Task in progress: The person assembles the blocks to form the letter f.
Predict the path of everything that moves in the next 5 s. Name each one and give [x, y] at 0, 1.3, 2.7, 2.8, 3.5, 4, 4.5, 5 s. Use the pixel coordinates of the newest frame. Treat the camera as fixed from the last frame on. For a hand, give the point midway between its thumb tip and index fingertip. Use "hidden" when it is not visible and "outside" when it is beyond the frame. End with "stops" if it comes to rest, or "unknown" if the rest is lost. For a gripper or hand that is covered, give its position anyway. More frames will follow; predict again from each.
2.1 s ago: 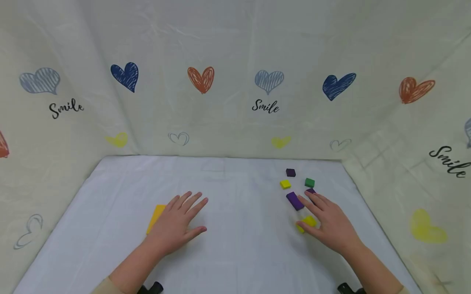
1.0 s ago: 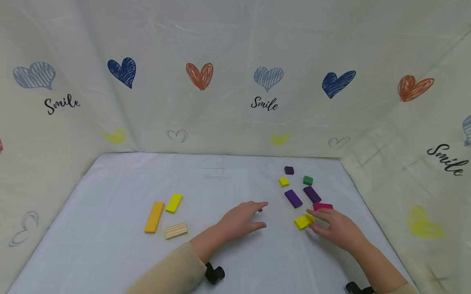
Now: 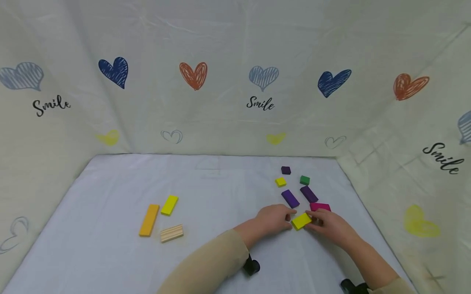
yellow rectangular block: [301, 220] [285, 214] [227, 226] stops
left hand: [301, 221] [290, 217] [231, 229] [231, 230] [230, 230] [231, 230] [229, 228] [200, 225]
right hand: [313, 223] [294, 214] [234, 223] [234, 224] [237, 227] stops

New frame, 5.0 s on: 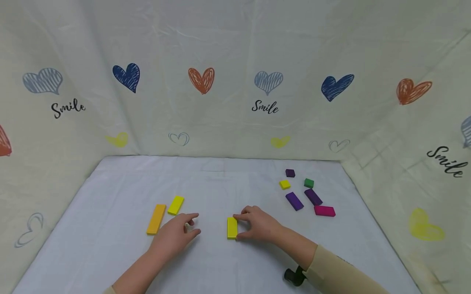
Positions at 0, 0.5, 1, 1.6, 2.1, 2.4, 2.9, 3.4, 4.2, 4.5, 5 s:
natural striped wooden block: [178, 232] [178, 232] [181, 232] [184, 232] [194, 222] [208, 213] [223, 201] [232, 205] stops
left hand: [205, 225] [188, 229] [188, 232] [194, 230] [204, 215] [215, 206] [230, 196] [238, 200] [239, 205] [238, 205] [236, 209]

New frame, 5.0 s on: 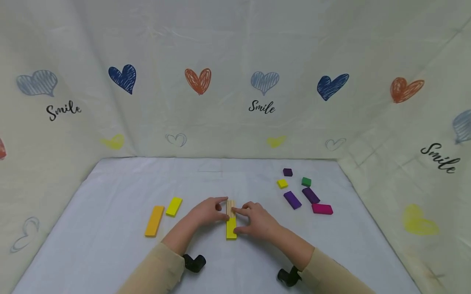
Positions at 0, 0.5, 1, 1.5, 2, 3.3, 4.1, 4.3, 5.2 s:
long orange block: [155, 220] [155, 220] [155, 220] [155, 220] [155, 220] [154, 222] [157, 221] [156, 221] [182, 197]
left hand: [235, 209] [235, 213] [234, 215] [231, 212] [205, 204] [161, 217] [164, 213] [162, 212] [187, 188]

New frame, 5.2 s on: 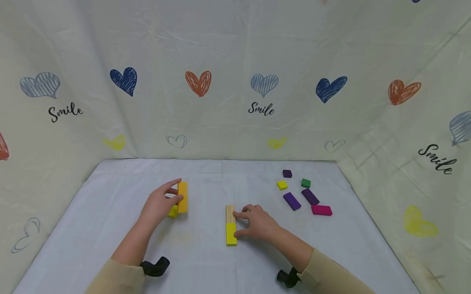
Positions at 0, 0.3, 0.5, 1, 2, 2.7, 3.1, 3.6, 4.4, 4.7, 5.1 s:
long orange block: [183, 198] [203, 193] [212, 191] [227, 189] [230, 193] stops
left hand: [187, 188] [207, 184] [217, 183] [232, 182] [235, 188] [234, 188] [233, 188] [221, 185] [185, 199] [182, 203] [183, 207]

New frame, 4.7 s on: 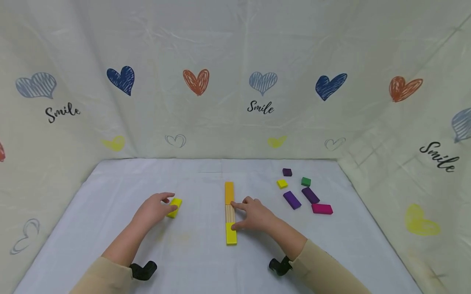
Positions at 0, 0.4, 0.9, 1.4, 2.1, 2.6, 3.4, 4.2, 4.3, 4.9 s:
yellow rectangular block: [174, 207] [174, 206] [177, 204] [188, 198] [210, 187] [218, 186] stops
left hand: [181, 203] [182, 207] [183, 207] [193, 199] [216, 188] [222, 186] stops
right hand: [237, 218] [237, 217] [237, 217] [237, 217] [237, 217] [237, 217] [237, 217] [239, 212] [241, 211] [279, 199]

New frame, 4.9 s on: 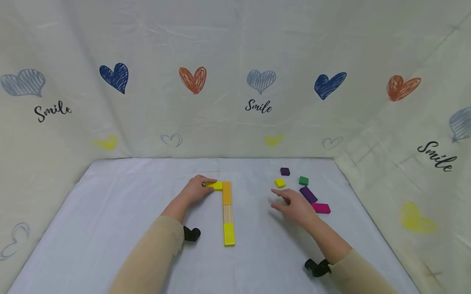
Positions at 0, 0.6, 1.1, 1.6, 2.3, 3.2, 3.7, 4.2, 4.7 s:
purple rectangular block: [290, 198] [289, 198] [289, 198] [286, 193] [257, 187] [239, 187] stops
right hand: [278, 199] [293, 198] [294, 200] [291, 195] [263, 189] [245, 188] [244, 187] [251, 186] [280, 190]

